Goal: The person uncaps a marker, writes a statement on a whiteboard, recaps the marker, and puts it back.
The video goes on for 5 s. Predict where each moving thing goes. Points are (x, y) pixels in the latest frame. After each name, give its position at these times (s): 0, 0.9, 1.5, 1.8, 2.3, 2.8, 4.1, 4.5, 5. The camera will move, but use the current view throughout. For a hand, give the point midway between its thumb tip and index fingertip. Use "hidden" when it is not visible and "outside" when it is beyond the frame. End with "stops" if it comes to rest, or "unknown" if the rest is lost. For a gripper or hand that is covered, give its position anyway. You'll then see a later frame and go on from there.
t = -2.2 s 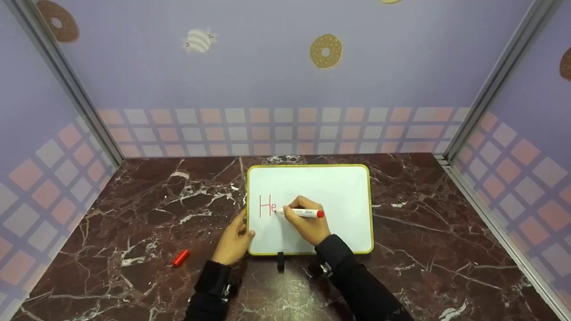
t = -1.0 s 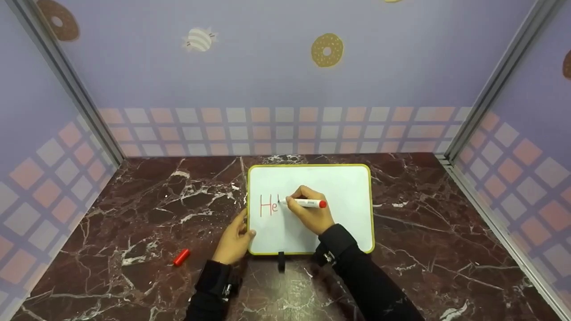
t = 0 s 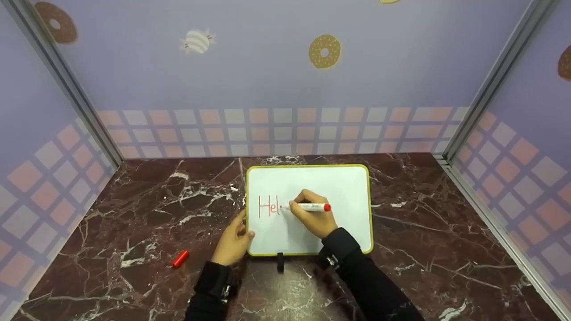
white marker with red end: (307, 207) (306, 204) (308, 211) (311, 211) (310, 208) (311, 210) (311, 207) (326, 202) (322, 204)
right hand: (290, 202) (289, 199) (292, 208) (294, 206) (293, 202) (296, 206) (293, 201) (308, 196) (304, 196)

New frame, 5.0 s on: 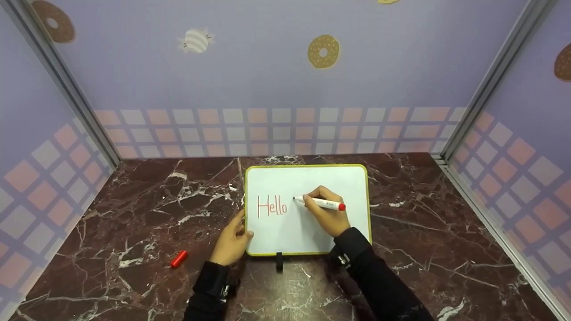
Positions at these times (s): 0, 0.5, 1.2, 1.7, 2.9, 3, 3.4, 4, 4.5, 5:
white marker with red end: (321, 203) (322, 206) (325, 212) (325, 206) (329, 211) (329, 212) (329, 211) (330, 201) (334, 206) (332, 207)
right hand: (303, 196) (303, 200) (306, 207) (307, 200) (311, 206) (311, 207) (312, 206) (312, 195) (316, 200) (315, 203)

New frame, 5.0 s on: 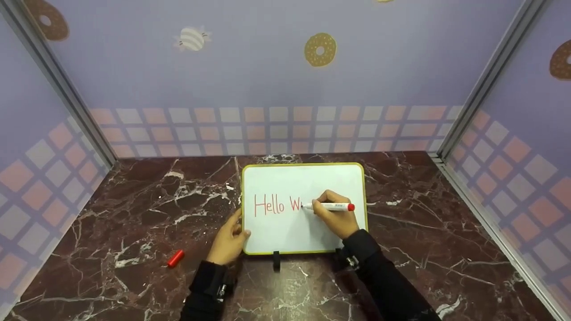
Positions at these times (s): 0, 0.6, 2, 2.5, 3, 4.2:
white marker with red end: (329, 206) (333, 205) (335, 203) (335, 205) (334, 207) (340, 199)
right hand: (312, 202) (316, 200) (317, 197) (317, 200) (318, 202) (322, 192)

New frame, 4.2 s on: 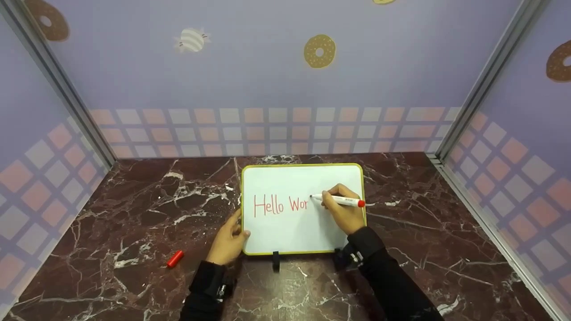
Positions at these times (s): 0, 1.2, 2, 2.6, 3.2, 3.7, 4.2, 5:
white marker with red end: (339, 200) (340, 207) (341, 206) (343, 207) (344, 202) (344, 200) (345, 205) (350, 205)
right hand: (321, 193) (324, 203) (324, 199) (326, 202) (327, 196) (327, 194) (328, 199) (333, 199)

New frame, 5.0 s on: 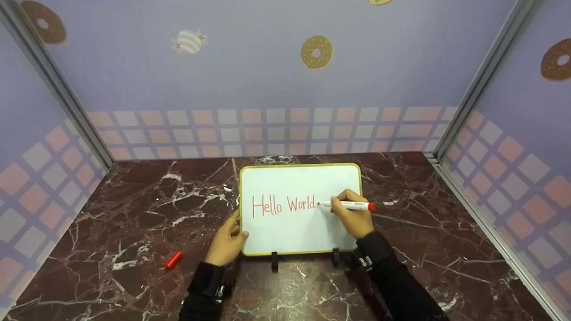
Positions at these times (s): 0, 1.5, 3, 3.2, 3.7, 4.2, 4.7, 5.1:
white marker with red end: (348, 205) (352, 209) (359, 210) (357, 216) (358, 221) (361, 221) stops
left hand: (240, 219) (240, 218) (240, 217) (240, 218) (236, 215) (192, 232) (172, 246) (167, 253)
right hand: (330, 199) (335, 203) (341, 203) (339, 209) (340, 212) (344, 211) stops

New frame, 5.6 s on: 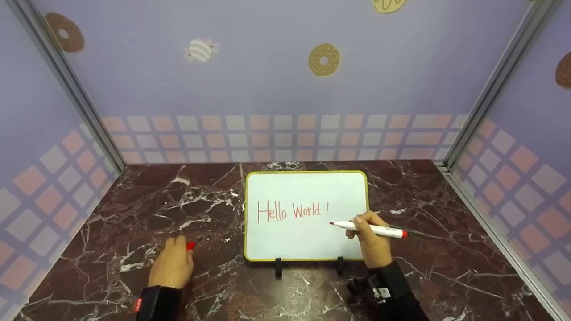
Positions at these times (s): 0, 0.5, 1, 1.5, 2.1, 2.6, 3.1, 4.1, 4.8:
white marker with red end: (369, 229) (368, 230) (364, 234) (359, 239) (352, 246) (354, 247) (352, 248) (343, 243) (333, 245)
red marker cap: (190, 245) (247, 238) (283, 238) (303, 239) (310, 247) (310, 249) (309, 248) (301, 244) (292, 241)
left hand: (186, 244) (248, 235) (283, 236) (305, 238) (313, 246) (315, 246) (316, 245) (307, 242) (297, 238)
right hand: (352, 219) (349, 221) (345, 226) (337, 232) (327, 239) (329, 240) (325, 241) (328, 235) (331, 243)

